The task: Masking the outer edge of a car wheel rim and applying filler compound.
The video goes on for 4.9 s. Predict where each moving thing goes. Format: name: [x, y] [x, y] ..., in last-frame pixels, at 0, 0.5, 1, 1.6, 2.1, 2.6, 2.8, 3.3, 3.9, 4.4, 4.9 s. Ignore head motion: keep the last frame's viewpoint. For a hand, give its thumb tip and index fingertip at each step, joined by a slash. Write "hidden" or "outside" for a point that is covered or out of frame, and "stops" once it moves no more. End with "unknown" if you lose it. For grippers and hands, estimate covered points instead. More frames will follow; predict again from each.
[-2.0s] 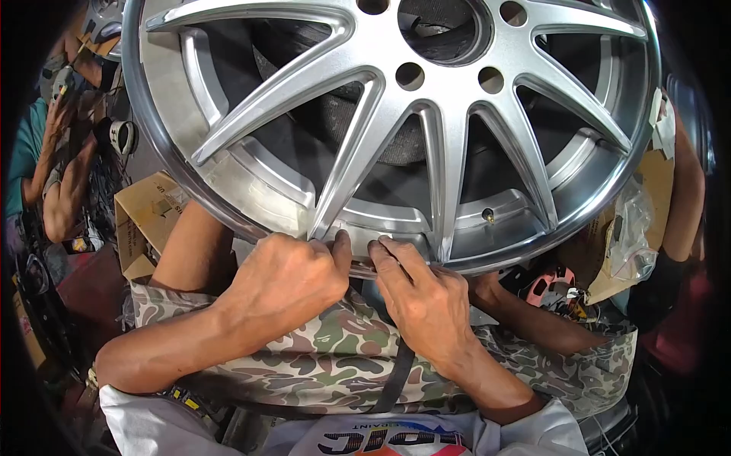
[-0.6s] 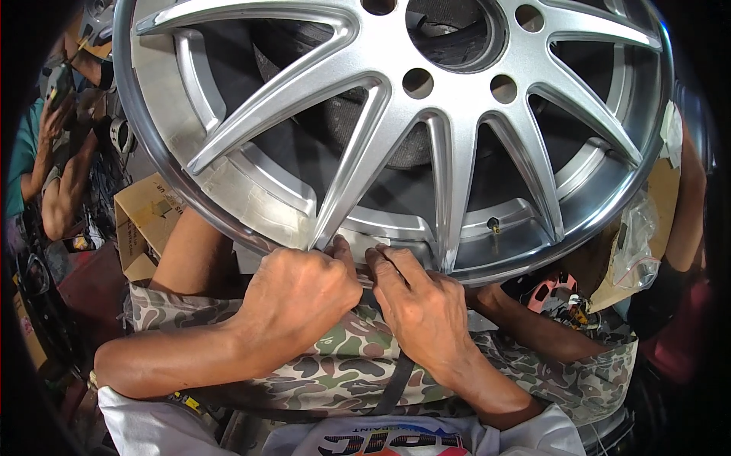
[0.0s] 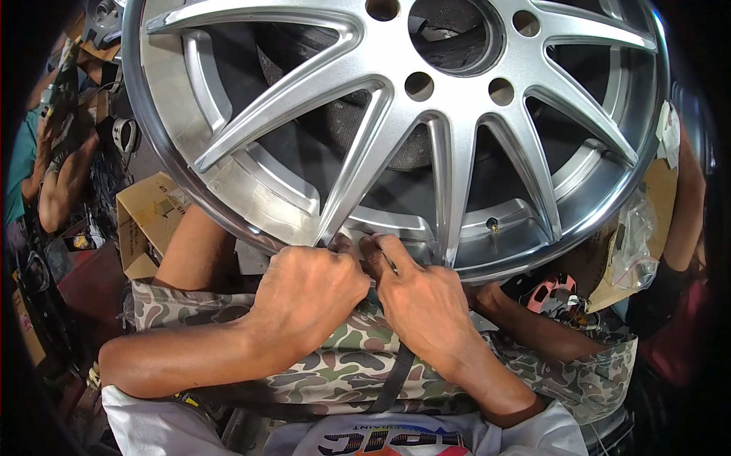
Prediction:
craft knife with pale handle: hidden hidden hidden hidden [435, 354] [406, 303] [409, 306] [382, 295] [403, 299] [441, 320] [472, 313]
left hand: [324, 283]/[337, 247] [316, 291]/[314, 280] [335, 282]/[362, 249] [342, 298]/[362, 255] [337, 374]/[336, 359] [348, 373]/[355, 356] [358, 372]/[357, 357] [357, 369]/[355, 350] [349, 352]/[355, 336] [375, 286]/[372, 267] [370, 256]/[376, 239]
right hand: [388, 288]/[385, 258] [365, 288]/[366, 241] [409, 333]/[422, 323] [392, 244]/[392, 225] [424, 358]/[413, 340] [401, 304]/[396, 284] [405, 306]/[398, 286] [377, 301]/[368, 279] [401, 304]/[394, 280] [434, 322]/[430, 302] [462, 316]/[467, 302]

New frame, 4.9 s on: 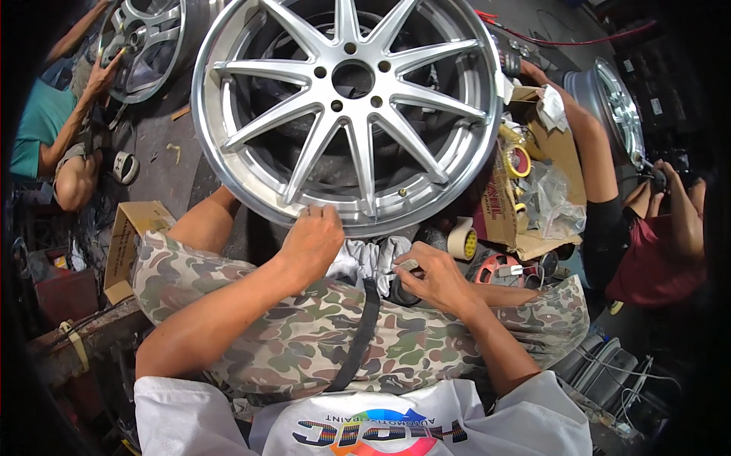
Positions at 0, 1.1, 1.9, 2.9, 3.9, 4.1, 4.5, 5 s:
piece of masking tape: [504, 88] [499, 119] [403, 186] [364, 235] [345, 238] stops
left hand: [321, 240]/[324, 227] [372, 207]/[362, 194] [383, 216]/[381, 196] [336, 254]/[343, 243] [317, 256]/[329, 234] [315, 252]/[324, 233] [313, 255]/[324, 234] [314, 258]/[327, 234]
right hand: [400, 273]/[401, 262] [514, 121]/[513, 106] [431, 185]/[423, 173] [387, 255]/[379, 236] [372, 254]/[360, 227] [369, 255]/[358, 227] [366, 254]/[357, 226] [371, 259]/[359, 225]

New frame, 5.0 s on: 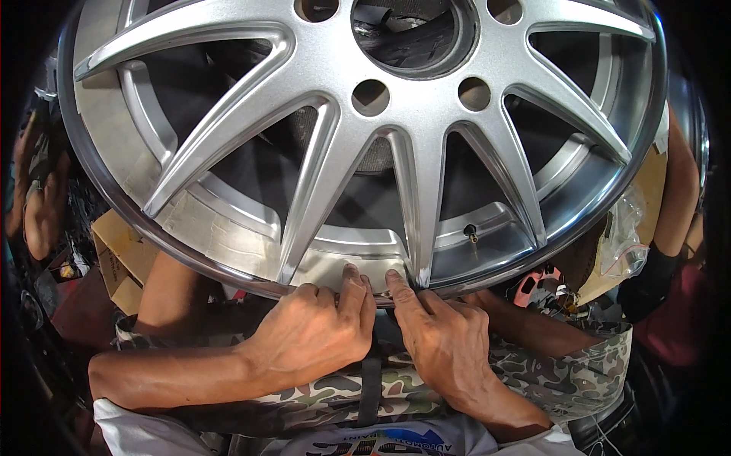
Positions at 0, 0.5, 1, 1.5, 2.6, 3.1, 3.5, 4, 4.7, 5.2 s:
left hand: [331, 318]/[350, 280] [333, 312]/[347, 277] [334, 311]/[343, 285] [336, 315]/[344, 286] [330, 312]/[344, 276] [332, 309]/[341, 285] [331, 310]/[340, 289] [328, 297]/[331, 286] [323, 313]/[338, 283] [324, 312]/[337, 279]
right hand: [409, 321]/[399, 271] [410, 316]/[397, 269] [410, 317]/[399, 267] [412, 319]/[400, 268] [409, 316]/[397, 265] [404, 310]/[395, 268] [404, 303]/[397, 272] [408, 295]/[400, 266] [403, 312]/[393, 278] [401, 307]/[392, 268]

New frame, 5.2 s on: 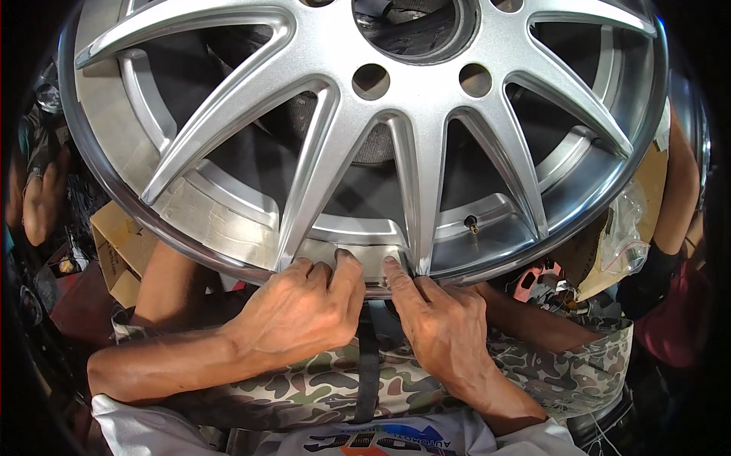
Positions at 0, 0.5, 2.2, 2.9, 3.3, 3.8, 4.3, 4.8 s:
craft knife with pale handle: hidden hidden hidden [450, 359] [393, 303] [404, 304] [429, 306] [426, 308]
left hand: [324, 304]/[338, 270] [326, 300]/[334, 277] [341, 371]/[350, 350] [374, 424]/[370, 401] [378, 424]/[370, 397] [377, 420]/[369, 395] [374, 416]/[365, 393] [366, 400]/[361, 377]
right hand: [402, 298]/[393, 259] [405, 305]/[397, 260] [440, 175]/[444, 166] [429, 343]/[426, 334] [384, 296]/[370, 279] [397, 300]/[385, 279] [425, 299]/[413, 280] [421, 306]/[410, 286]

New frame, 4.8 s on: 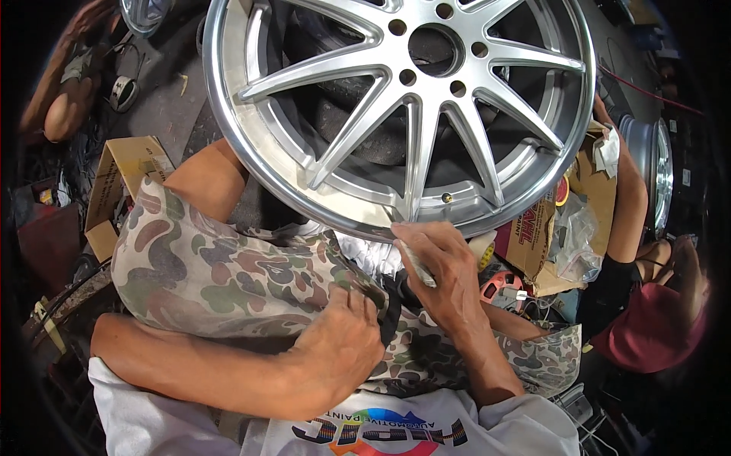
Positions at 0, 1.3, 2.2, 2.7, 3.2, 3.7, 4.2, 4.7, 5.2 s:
silver alloy wheel rim: [435, 49] [440, 46] [441, 46] [464, 54] stops
craft knife with pale handle: [411, 253] [552, 174] [430, 221] hidden hidden hidden hidden hidden hidden
roll of masking tape: [483, 250] [483, 250] [483, 250] [478, 243] [463, 294] [429, 321] [406, 291] [407, 279] [466, 251]
left hand: [349, 347]/[345, 326] [248, 10]/[233, 27] [246, 34]/[222, 43] [300, 10]/[282, 8] [443, 294]/[433, 214] [417, 228]/[400, 222] [421, 210]/[412, 198] [405, 229]/[410, 183] [405, 223]/[405, 184]
right hand: [407, 255]/[401, 230] [542, 161]/[524, 164] [425, 224]/[447, 215] [463, 241]/[478, 238] [454, 294]/[456, 283] [405, 310]/[405, 294] [392, 268]/[394, 281] [393, 256]/[391, 264] [434, 250]/[450, 251]

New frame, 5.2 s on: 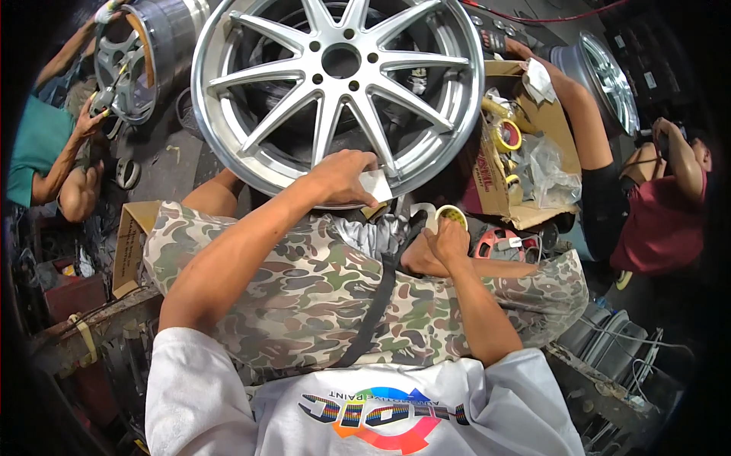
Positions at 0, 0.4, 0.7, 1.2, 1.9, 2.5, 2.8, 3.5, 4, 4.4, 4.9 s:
roll of masking tape: [449, 221] [410, 232] [381, 253] [381, 260] [397, 266] [447, 217] [428, 234] [398, 230] [402, 227] [398, 253] [395, 265]
piece of masking tape: [375, 186] [216, 96] [206, 114] stops
piece of masking tape: hidden hidden hidden hidden hidden [376, 186] [372, 149] [277, 125] [205, 115] stops
left hand: [375, 202]/[369, 174] [230, 95]/[216, 101] [208, 107]/[176, 118] [370, 214]/[354, 201] [380, 195]/[370, 177] [374, 207]/[372, 171] [361, 133]/[348, 127] [260, 71]/[240, 55] [398, 206]/[387, 195] [372, 176]/[361, 174] [377, 204]/[372, 170]
right hand: [424, 233]/[441, 230] [394, 246]/[410, 247] [374, 263]/[381, 260] [368, 274]/[368, 263] [381, 255]/[389, 270] [418, 226]/[433, 225] [405, 246]/[422, 244] [389, 219]/[390, 241] [406, 213]/[398, 232] [383, 259]/[385, 260] [380, 258]/[392, 272]

